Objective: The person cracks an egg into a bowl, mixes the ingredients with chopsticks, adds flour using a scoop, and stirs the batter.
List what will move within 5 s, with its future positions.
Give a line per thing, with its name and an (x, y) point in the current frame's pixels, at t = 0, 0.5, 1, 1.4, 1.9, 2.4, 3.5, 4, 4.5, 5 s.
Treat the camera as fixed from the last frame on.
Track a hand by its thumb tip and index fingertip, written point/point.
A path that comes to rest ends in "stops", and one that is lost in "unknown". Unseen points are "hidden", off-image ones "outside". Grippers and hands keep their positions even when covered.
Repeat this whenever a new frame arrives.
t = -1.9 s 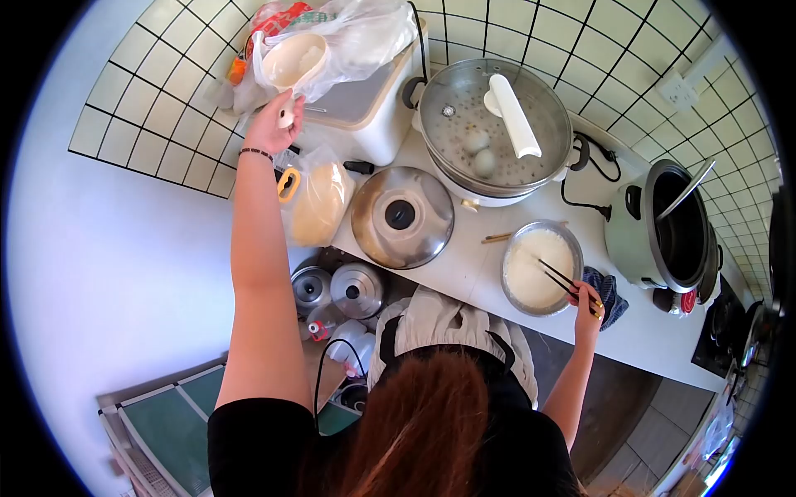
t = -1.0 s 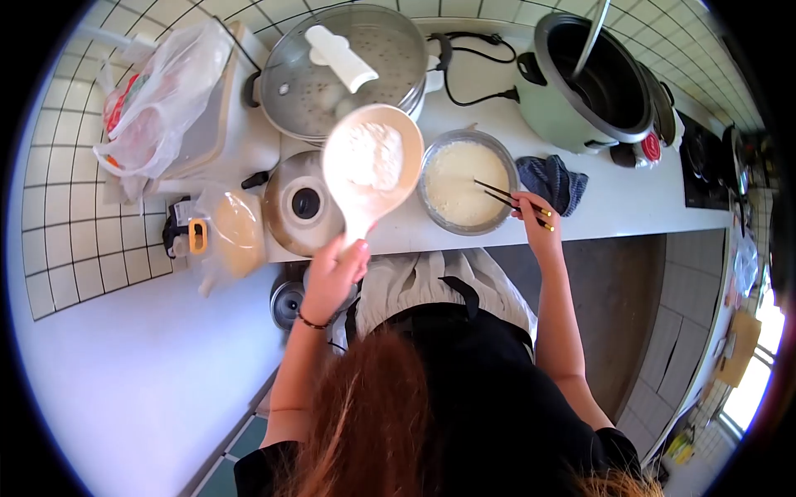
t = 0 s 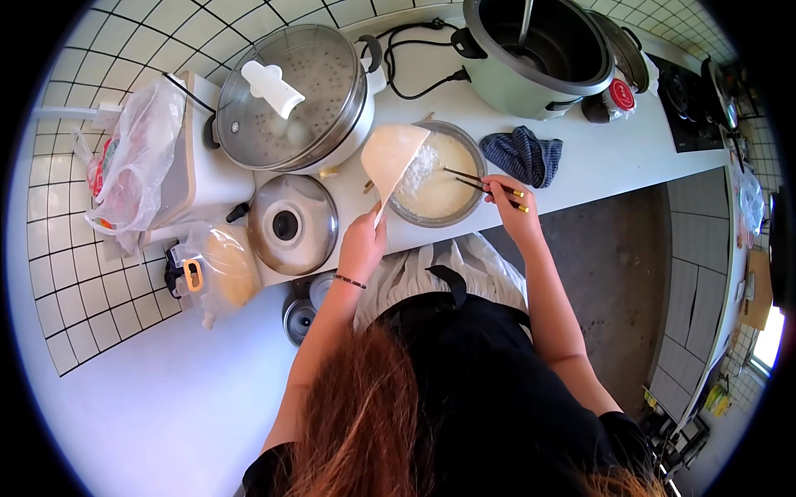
cream plastic flour scoop: (392, 162) (389, 165) (386, 162) (369, 160) (369, 169) (363, 195) (365, 194) (366, 192) (358, 194) (359, 194)
black chopsticks with gold ends: (488, 188) (482, 185) (471, 186) (465, 188) (466, 188) (463, 188) (483, 191) (494, 185) (477, 182) (454, 195)
left hand: (384, 218)/(383, 203) (382, 221)/(378, 208) (381, 221)/(379, 205) (371, 217)/(369, 218) (369, 230)/(369, 233) (366, 252)/(369, 248) (369, 252)/(371, 248) (369, 249)/(369, 251) (364, 251)/(366, 256) (365, 252)/(365, 261)
right hand: (493, 185)/(487, 182) (490, 182)/(483, 178) (481, 184)/(473, 183) (466, 188)/(461, 184) (474, 181)/(468, 181) (475, 184)/(468, 182) (487, 188)/(479, 188) (496, 183)/(490, 181) (483, 177)/(477, 174) (461, 182)/(453, 185)

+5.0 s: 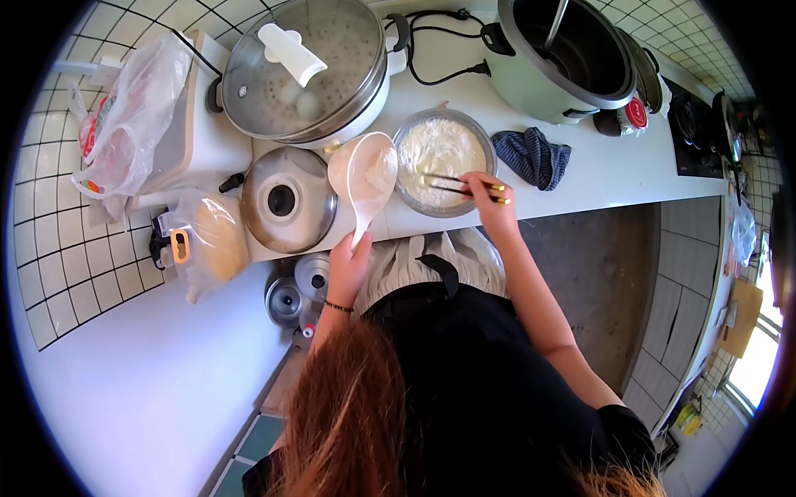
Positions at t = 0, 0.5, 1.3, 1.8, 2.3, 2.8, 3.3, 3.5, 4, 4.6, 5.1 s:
cream plastic flour scoop: (367, 175) (380, 164) (395, 153) (376, 168) (347, 193) (299, 211) (227, 219) (197, 223) (96, 212) (112, 164) (117, 161)
black chopsticks with gold ends: (466, 188) (486, 174) (469, 185) (484, 180) (494, 185) (475, 183) (483, 172) (502, 173) (491, 177) (479, 176) (480, 167)
left hand: (368, 236)/(366, 245) (381, 226)/(378, 213) (390, 215)/(386, 201) (377, 226)/(386, 224) (336, 252)/(349, 254) (296, 268)/(306, 276) (244, 279)/(257, 284) (217, 282)/(231, 286) (119, 253)/(128, 252) (122, 181)/(130, 178) (152, 222)/(166, 202)
right hand: (475, 175)/(466, 177) (493, 173)/(487, 170) (474, 183)/(467, 179) (488, 178)/(483, 175) (502, 175)/(493, 175) (485, 173)/(476, 174) (498, 166)/(489, 164) (514, 167)/(505, 165) (503, 165)/(495, 167) (494, 166)/(486, 167) (490, 165)/(482, 165)

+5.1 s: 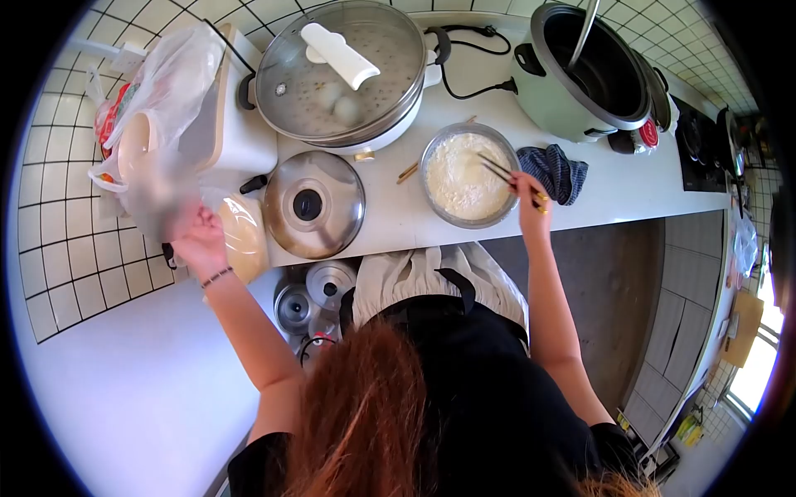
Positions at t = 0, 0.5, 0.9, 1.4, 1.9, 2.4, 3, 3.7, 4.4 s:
left hand: (175, 216)/(190, 197) (373, 214)/(380, 212) (417, 212)/(417, 205) (424, 211)/(427, 209) (425, 207)/(431, 208) (423, 208)/(425, 205) stops

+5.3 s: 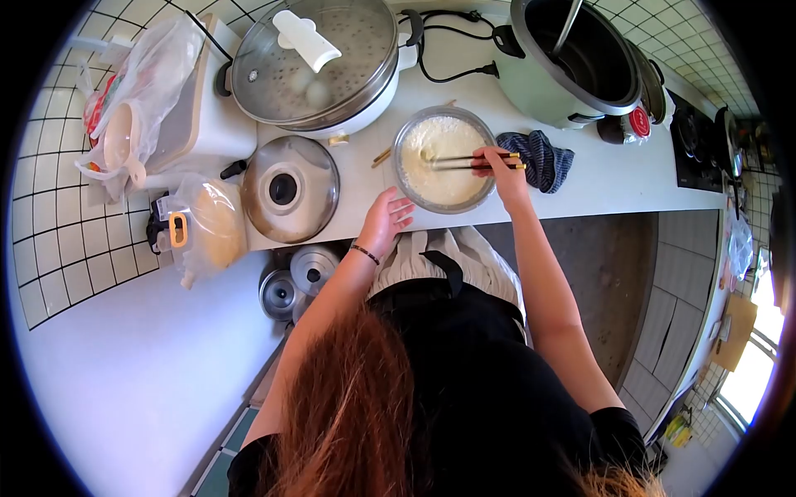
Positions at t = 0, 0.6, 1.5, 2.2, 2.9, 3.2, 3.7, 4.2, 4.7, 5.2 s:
black chopsticks with gold ends: (478, 162) (475, 164) (466, 153) (483, 164) (496, 172) (508, 184) (498, 192) (489, 180) (494, 177) (497, 183)
right hand: (494, 147)/(483, 153) (490, 151)/(478, 155) (477, 142)/(467, 147) (498, 148)/(487, 153) (516, 159)/(503, 163) (525, 172)/(513, 177) (513, 179)/(501, 184) (509, 170)/(495, 172) stops

